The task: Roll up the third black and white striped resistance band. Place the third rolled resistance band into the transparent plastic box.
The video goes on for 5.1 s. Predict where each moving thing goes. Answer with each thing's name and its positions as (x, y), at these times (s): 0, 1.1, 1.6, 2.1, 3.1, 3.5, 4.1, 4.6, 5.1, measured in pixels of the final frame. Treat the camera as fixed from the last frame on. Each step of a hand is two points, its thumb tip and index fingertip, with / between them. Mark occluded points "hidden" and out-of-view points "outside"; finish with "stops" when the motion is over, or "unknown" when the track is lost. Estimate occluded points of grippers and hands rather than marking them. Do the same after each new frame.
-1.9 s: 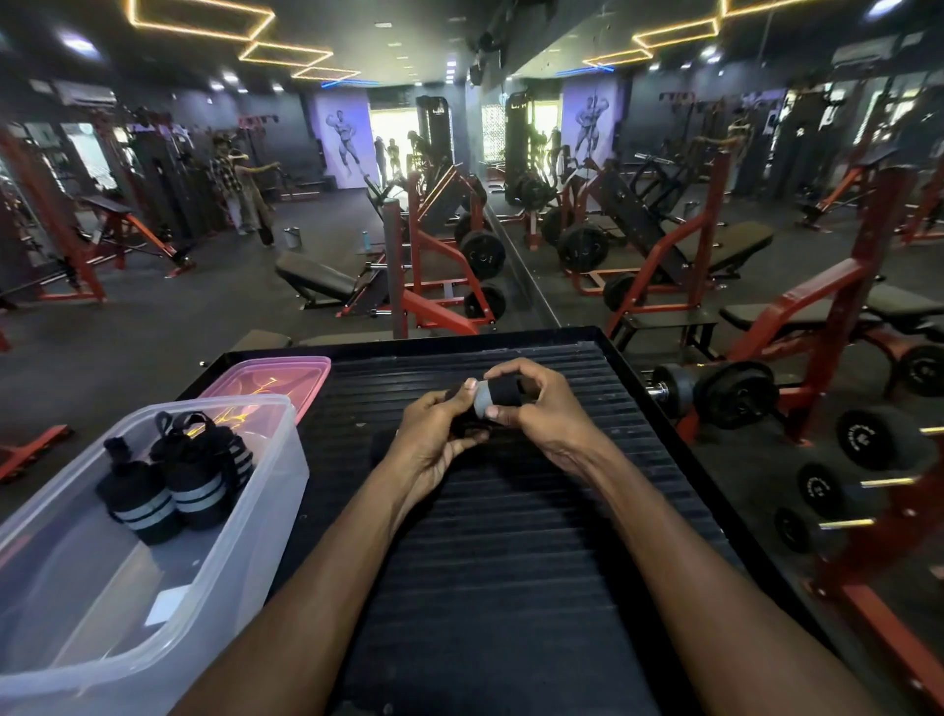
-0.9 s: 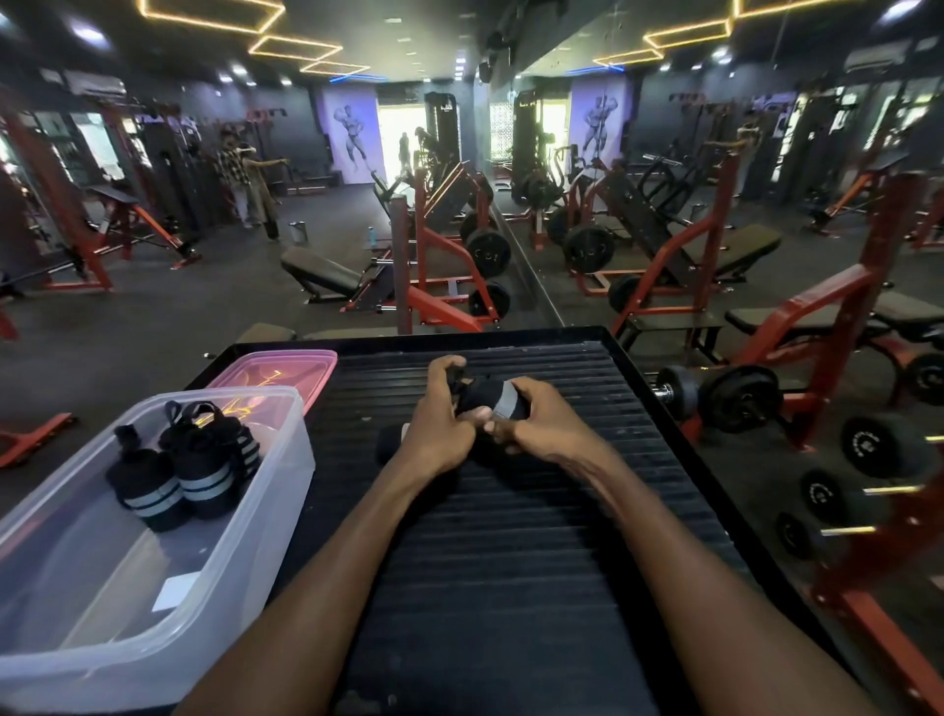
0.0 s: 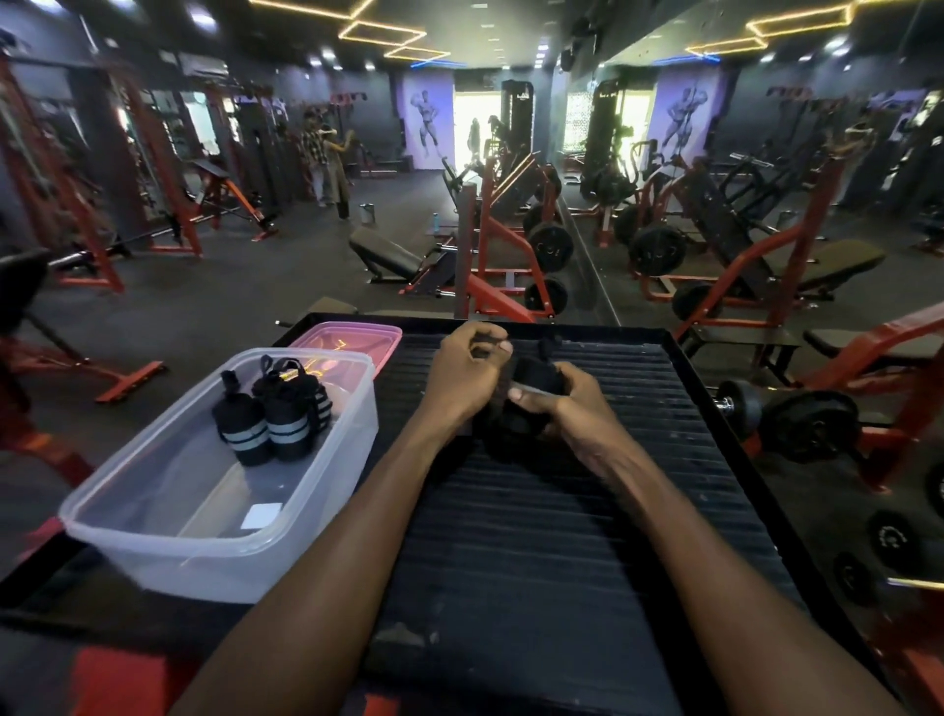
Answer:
black and white striped resistance band: (531, 393) (198, 434) (210, 455) (209, 455) (204, 441) (204, 441) (196, 463) (200, 469) (192, 473)
black and white striped resistance band: (451, 419) (451, 419) (451, 419) (451, 419) (453, 425) (417, 410) (269, 391) (223, 463) (232, 469)
left hand: (504, 346)/(507, 337) (187, 407)/(199, 409) (177, 430)/(195, 412) (176, 414)/(190, 401) (349, 389)/(360, 397) (346, 387)/(359, 387) (249, 380)/(259, 376) (217, 456)/(231, 407) (220, 442)/(229, 401)
right hand: (505, 397)/(522, 378) (199, 446)/(213, 427) (200, 456)/(220, 450) (232, 440)/(244, 428) (462, 446)/(476, 416) (418, 415)/(444, 396) (293, 379)/(318, 350) (258, 465)/(271, 429) (251, 438)/(268, 418)

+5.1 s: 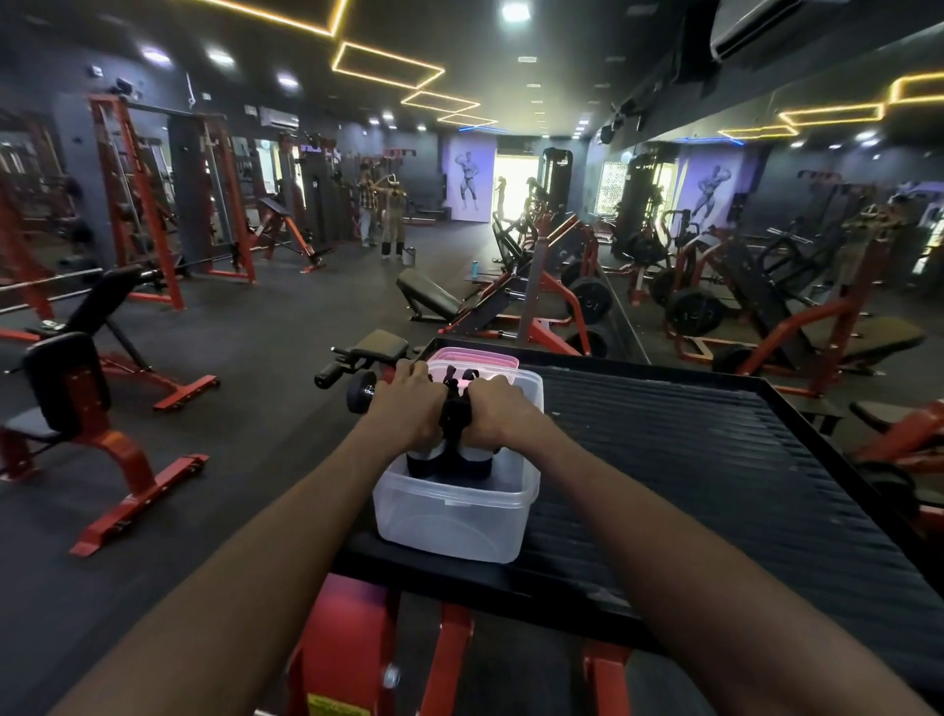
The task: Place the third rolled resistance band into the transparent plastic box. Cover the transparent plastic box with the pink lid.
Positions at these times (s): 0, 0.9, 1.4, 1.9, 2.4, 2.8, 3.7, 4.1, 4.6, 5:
black and white striped resistance band: (425, 450) (561, 441) (561, 441) (561, 441) (561, 441) (561, 441) (561, 441) (561, 441) hidden hidden
black and white striped resistance band: (474, 447) (605, 452) (605, 452) (605, 452) (605, 452) (605, 452) (605, 452) (605, 452) hidden hidden
transparent plastic box: (459, 469) (458, 463) (479, 463) (569, 463) (611, 465) (605, 482) stops
pink plastic lid: (472, 366) (472, 366) (472, 366) (472, 366) (472, 366) (477, 375) (516, 288) (580, 342) (650, 411) (663, 430)
left hand: (434, 431)/(434, 399) (429, 366)/(420, 363) (446, 375)/(439, 371) (527, 378)/(520, 373) (538, 370)/(533, 367) (509, 423)/(499, 413) (469, 211)/(461, 217) (499, 312)/(503, 323) (551, 393)/(530, 392) (552, 407)/(525, 402)
right hand: (462, 429)/(470, 415) (514, 373)/(525, 370) (548, 393)/(549, 383) (624, 392)/(627, 381) (646, 387)/(657, 375) (577, 354)/(574, 355) (537, 327)/(527, 334) (626, 361)/(627, 366) (669, 410)/(672, 414) (663, 431)/(665, 434)

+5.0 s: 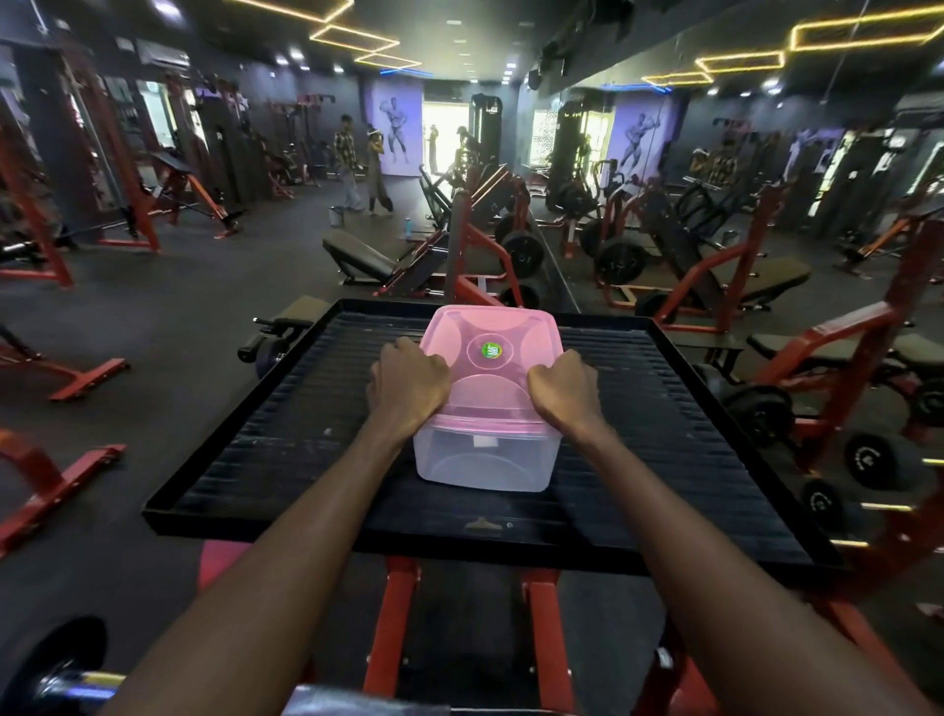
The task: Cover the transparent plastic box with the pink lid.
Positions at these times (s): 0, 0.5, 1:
left hand: (428, 356)/(407, 354) (436, 355)/(421, 360) (438, 347)/(433, 352)
right hand: (531, 370)/(538, 373) (533, 367)/(563, 351) (516, 355)/(550, 336)

